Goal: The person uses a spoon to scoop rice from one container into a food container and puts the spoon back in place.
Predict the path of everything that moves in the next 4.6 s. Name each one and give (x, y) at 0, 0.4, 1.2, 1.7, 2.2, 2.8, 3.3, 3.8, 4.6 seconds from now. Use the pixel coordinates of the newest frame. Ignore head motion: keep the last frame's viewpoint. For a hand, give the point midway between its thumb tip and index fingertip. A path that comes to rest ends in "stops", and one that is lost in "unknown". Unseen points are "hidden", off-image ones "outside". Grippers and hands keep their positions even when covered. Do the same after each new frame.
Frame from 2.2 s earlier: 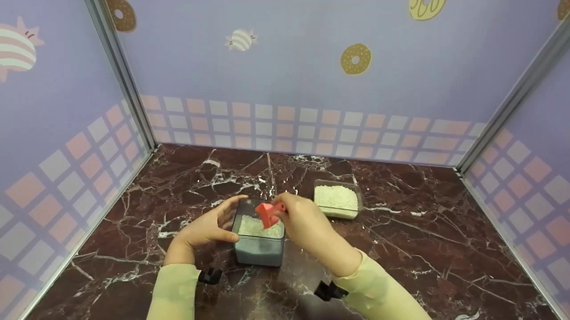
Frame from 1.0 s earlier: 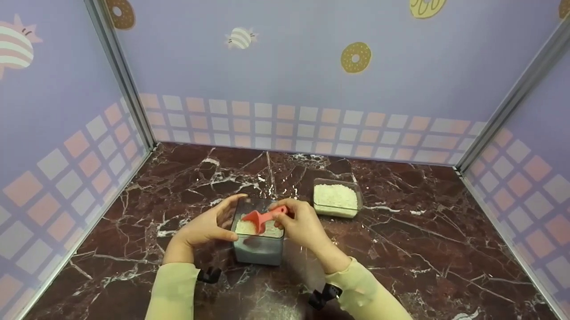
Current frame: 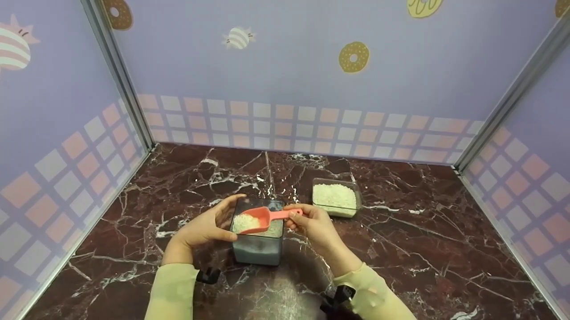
red plastic scoop: (264, 218) (267, 215) (304, 187) (350, 183) (358, 185) (354, 171) (287, 204) (272, 223) (259, 221)
right hand: (283, 209) (287, 207) (326, 185) (367, 179) (370, 179) (374, 170) (307, 193) (270, 212) (265, 212)

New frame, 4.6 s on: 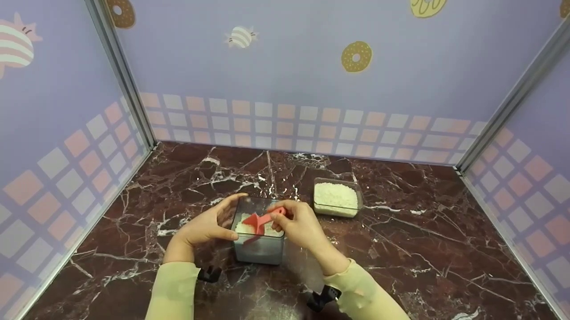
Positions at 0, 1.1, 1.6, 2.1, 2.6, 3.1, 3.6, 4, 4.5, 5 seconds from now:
red plastic scoop: (261, 220) (267, 216) (273, 210) (324, 179) (364, 187) (374, 184) (353, 172) (288, 201) (271, 218) (265, 223)
right hand: (267, 211) (288, 206) (294, 204) (348, 179) (379, 181) (386, 177) (377, 170) (310, 192) (271, 209) (266, 215)

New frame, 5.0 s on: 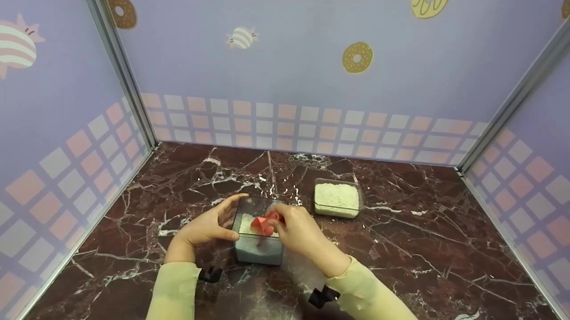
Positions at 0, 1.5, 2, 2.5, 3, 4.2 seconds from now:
red plastic scoop: (265, 223) (273, 212) (290, 197) (344, 179) (354, 185) (291, 196)
right hand: (266, 215) (293, 205) (311, 193) (364, 178) (368, 180) (317, 192)

